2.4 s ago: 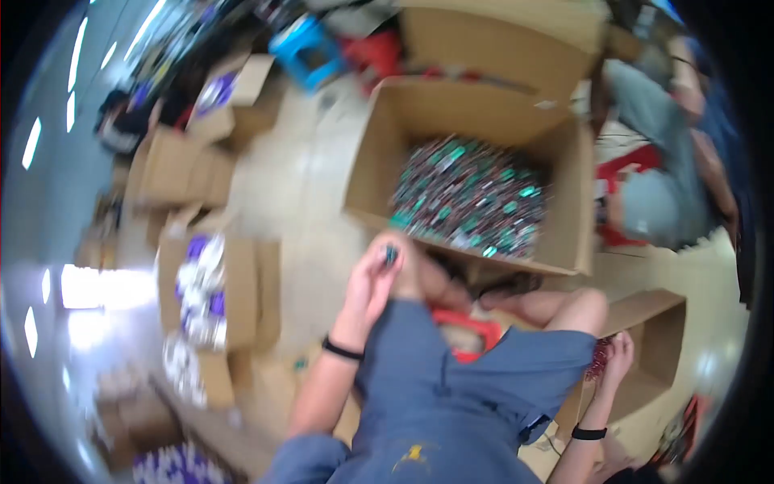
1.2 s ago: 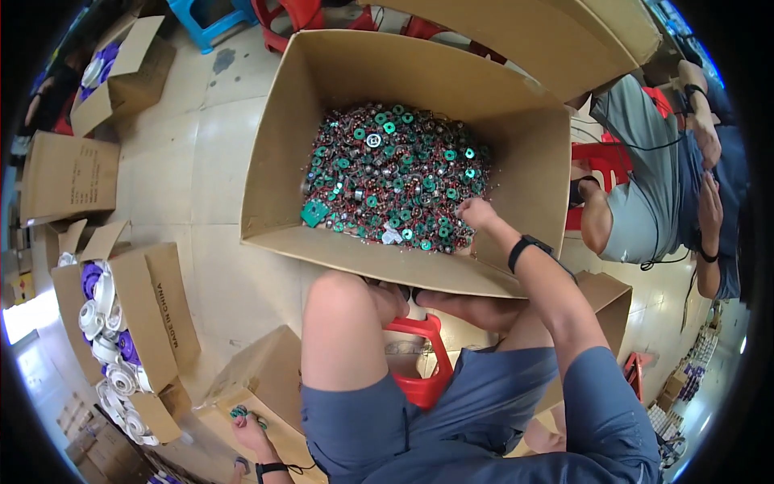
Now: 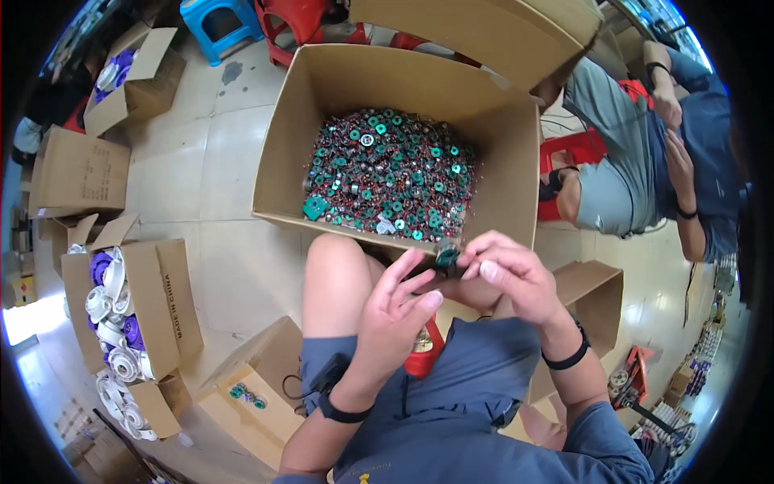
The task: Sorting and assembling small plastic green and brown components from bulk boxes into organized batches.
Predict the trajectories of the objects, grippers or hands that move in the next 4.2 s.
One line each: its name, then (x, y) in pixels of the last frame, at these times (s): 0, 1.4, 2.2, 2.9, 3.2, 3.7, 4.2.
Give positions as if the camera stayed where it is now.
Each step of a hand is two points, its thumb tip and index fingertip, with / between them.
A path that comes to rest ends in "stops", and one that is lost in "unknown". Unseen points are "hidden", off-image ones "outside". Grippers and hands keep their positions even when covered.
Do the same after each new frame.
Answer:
small motor with round green circuit board: (447, 260) (438, 379) (444, 378) (445, 365) (438, 365) stops
left hand: (431, 295)/(416, 257) (442, 389)/(443, 367) (450, 391)/(451, 369) (451, 378)/(452, 356) (444, 377)/(445, 357) (442, 374)/(444, 355) (436, 369)/(437, 351)
right hand: (485, 268)/(471, 276) (465, 394)/(470, 393) (473, 394)/(477, 395) (469, 375)/(472, 377) (464, 378)/(467, 380) (463, 377)/(466, 378) (480, 359)/(480, 363)

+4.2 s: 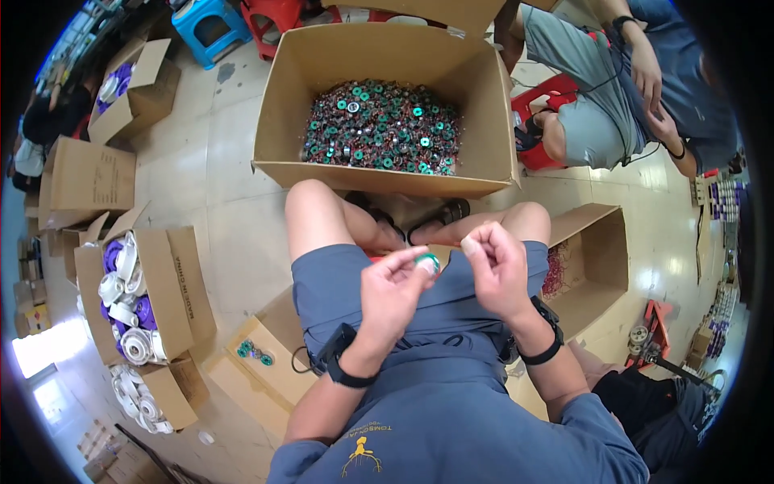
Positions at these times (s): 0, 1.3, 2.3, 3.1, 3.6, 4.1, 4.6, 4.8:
small motor with round green circuit board: (427, 263) (271, 385) (284, 377) stops
small motor with round green circuit board: hidden hidden hidden (413, 161) (421, 209) (447, 244) (449, 256) (459, 249)
left hand: (426, 261)/(426, 246) (268, 375)/(276, 373) (410, 185)/(411, 178) (381, 186)/(388, 185) (410, 212)/(415, 198) (447, 258)/(439, 226) (448, 262)/(442, 238) (455, 258)/(449, 235)
right hand: (466, 239)/(467, 245) (567, 269)/(567, 267) (440, 168)/(445, 169) (414, 148)/(410, 153) (464, 245)/(450, 247) (466, 259)/(465, 248) (473, 256)/(478, 257) (480, 253)/(486, 253)

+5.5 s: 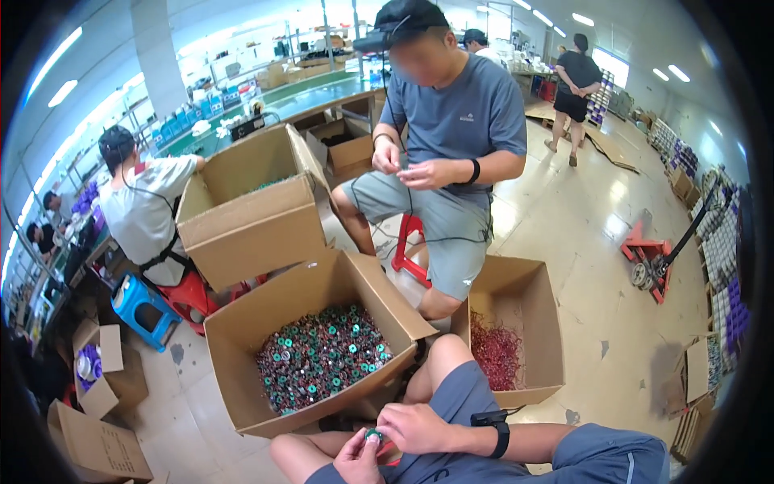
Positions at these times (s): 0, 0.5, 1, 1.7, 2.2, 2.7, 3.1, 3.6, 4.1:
small motor with round green circuit board: (374, 436) (369, 440) (378, 439) (371, 439) (371, 436) (360, 424) (357, 424) (350, 424) (349, 418)
left hand: (373, 436)/(367, 428) (370, 441)/(364, 433) (377, 440)/(370, 431) (373, 441)/(367, 431) (368, 438)/(364, 428) (357, 425)/(354, 415) (355, 423)/(352, 413) (345, 423)/(342, 414) (347, 421)/(343, 413)
right hand: (382, 429)/(387, 425) (377, 437)/(380, 431) (386, 437)/(391, 435) (382, 435)/(388, 433) (378, 431)/(384, 430) (363, 420)/(368, 417) (359, 420)/(365, 417) (353, 420)/(358, 416) (362, 416)/(367, 413)

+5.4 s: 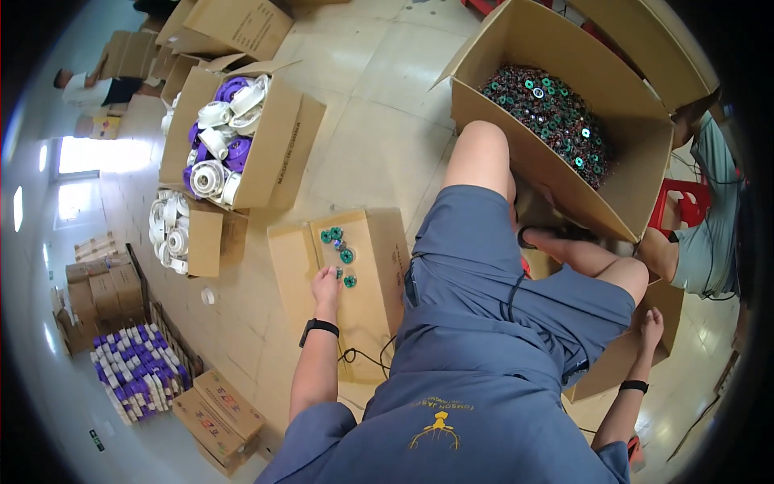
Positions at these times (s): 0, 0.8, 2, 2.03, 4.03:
small motor with round green circuit board: (350, 281) (349, 262) hidden hidden hidden
small motor with round green circuit board: (337, 273) (352, 257) hidden hidden hidden
left hand: (337, 266)/(334, 264) (362, 260)/(352, 250) unknown
right hand: (649, 311)/(652, 307) (615, 254)/(615, 233) unknown

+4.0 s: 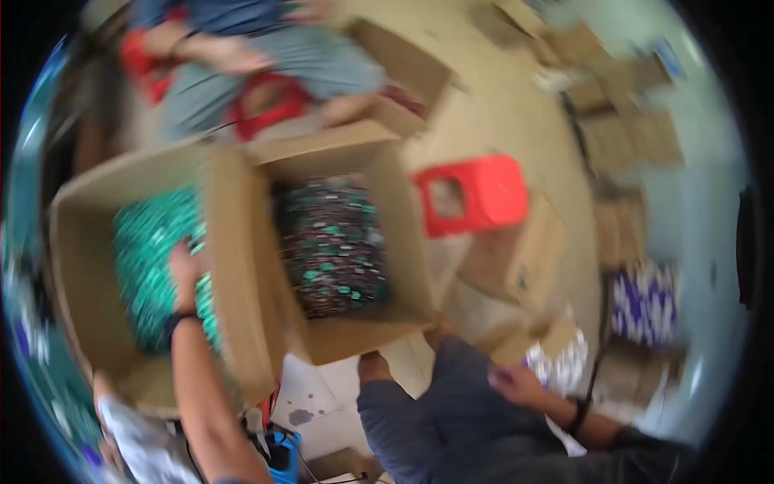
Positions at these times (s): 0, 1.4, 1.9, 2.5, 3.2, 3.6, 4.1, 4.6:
small motor with round green circuit board: hidden (548, 302) (418, 391) (213, 251) hidden hidden hidden hidden
left hand: (233, 229)/(220, 225) (555, 308)/(554, 304) (498, 347)/(496, 338) (426, 394)/(422, 389) (481, 364)/(478, 358) (509, 343)/(506, 339) (513, 337)/(509, 335) (516, 332)/(511, 331)
right hand: (502, 381)/(503, 375) (525, 308)/(532, 307) (431, 350)/(411, 319) (228, 262)/(229, 252) (435, 257)/(436, 263) (531, 297)/(536, 301) stops

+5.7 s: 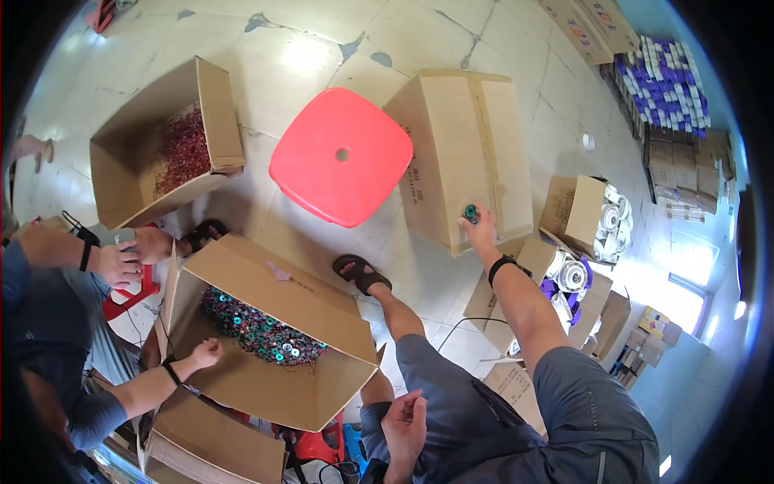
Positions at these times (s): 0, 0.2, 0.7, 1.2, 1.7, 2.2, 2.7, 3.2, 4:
small motor with round green circuit board: (469, 212) (475, 208) (387, 384) outside hidden hidden hidden hidden hidden
small silver motor with green circuit board: (473, 218) (479, 213) (393, 388) outside hidden hidden hidden hidden hidden
left hand: (421, 400)/(419, 393) (426, 398)/(425, 391) (422, 397)/(419, 388) (366, 451)/(361, 443) (365, 471)/(364, 465) (357, 467)/(355, 460) (371, 461)/(386, 459) (317, 434)/(330, 430) (319, 319)/(333, 324)
right hand: (463, 221)/(477, 206) (468, 217)/(479, 202) (439, 327)/(407, 288) outside (210, 440)/(205, 434) (207, 470)/(208, 462) (345, 403)/(345, 395) (284, 336)/(293, 311) (203, 241)/(207, 207)

